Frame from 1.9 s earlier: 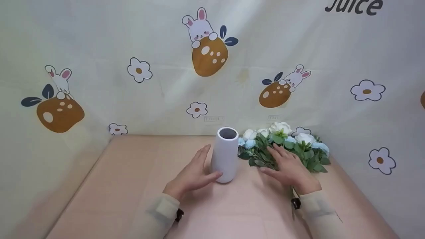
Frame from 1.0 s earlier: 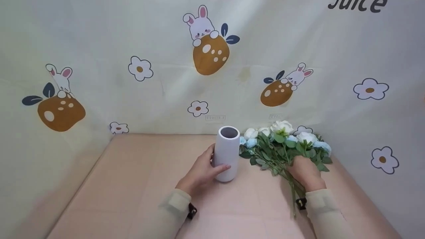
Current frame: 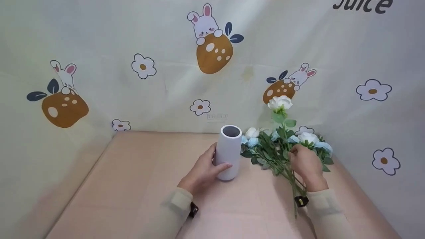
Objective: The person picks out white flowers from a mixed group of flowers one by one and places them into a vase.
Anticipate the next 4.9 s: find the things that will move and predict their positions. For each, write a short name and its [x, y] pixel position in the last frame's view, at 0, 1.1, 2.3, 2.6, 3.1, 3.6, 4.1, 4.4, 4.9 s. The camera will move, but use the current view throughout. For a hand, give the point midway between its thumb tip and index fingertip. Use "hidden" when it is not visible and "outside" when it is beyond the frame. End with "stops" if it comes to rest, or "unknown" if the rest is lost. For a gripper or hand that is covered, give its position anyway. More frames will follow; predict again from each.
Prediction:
white rose with leafy stem: [282, 121] [262, 82] [308, 81] [288, 90] [248, 89] [237, 87] [226, 115] stops
right hand: [288, 154] [264, 124] [261, 118] [249, 122] [235, 129] [234, 129] [236, 129] [238, 127] [244, 127]

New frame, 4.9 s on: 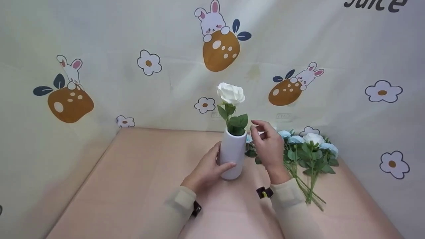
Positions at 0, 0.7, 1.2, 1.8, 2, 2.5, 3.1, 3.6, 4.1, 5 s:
white rose with leafy stem: [273, 137] [273, 137] [273, 137] [273, 137] [274, 142] [274, 141] [274, 141] [275, 134] [278, 123] [278, 115]
right hand: [249, 126] [273, 135] [282, 152] [287, 167] [287, 167] [284, 167] [288, 167] [286, 159] [287, 152] [285, 141]

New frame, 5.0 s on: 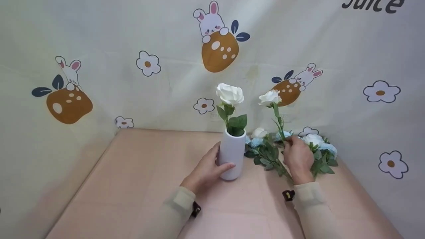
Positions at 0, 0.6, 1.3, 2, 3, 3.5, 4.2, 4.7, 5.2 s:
white rose with leafy stem: [277, 115] [278, 107] [280, 103] [280, 101] [312, 97] [317, 86] [314, 77] [278, 85] [255, 95]
right hand: [284, 142] [282, 137] [280, 133] [277, 130] [283, 124] [284, 113] [274, 103] [251, 112] [242, 124]

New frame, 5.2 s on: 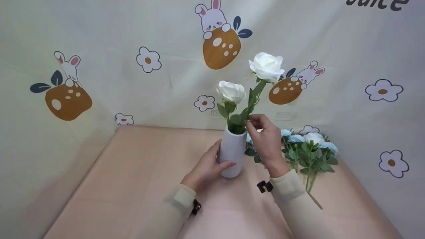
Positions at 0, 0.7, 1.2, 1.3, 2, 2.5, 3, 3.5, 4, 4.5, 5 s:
white rose with leafy stem: [256, 92] [251, 117] [261, 120] stops
right hand: [243, 122] [246, 128] [249, 128] [251, 131] [265, 140] [276, 145] [282, 161] [282, 167] stops

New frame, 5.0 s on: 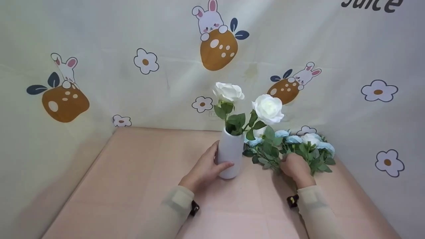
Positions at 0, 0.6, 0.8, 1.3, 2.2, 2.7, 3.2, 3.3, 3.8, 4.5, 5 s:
white rose with leafy stem: [270, 136] [277, 127] [279, 121] [285, 100] [296, 92] [313, 91] [313, 105] [309, 107] [299, 88] [276, 86] [253, 94]
right hand: [282, 167] [283, 149] [282, 144] [281, 137] [288, 129] [290, 130] [276, 137] [272, 137] [258, 117] [247, 111] [235, 118]

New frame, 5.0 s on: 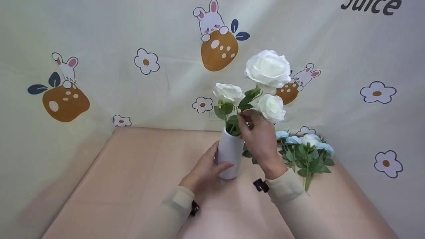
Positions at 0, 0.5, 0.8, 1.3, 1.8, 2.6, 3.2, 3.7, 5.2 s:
white rose with leafy stem: [254, 95] [236, 111] stops
right hand: [236, 119] [232, 128] [233, 129] [240, 138] [249, 148] [267, 155] [293, 157] [306, 171] unknown

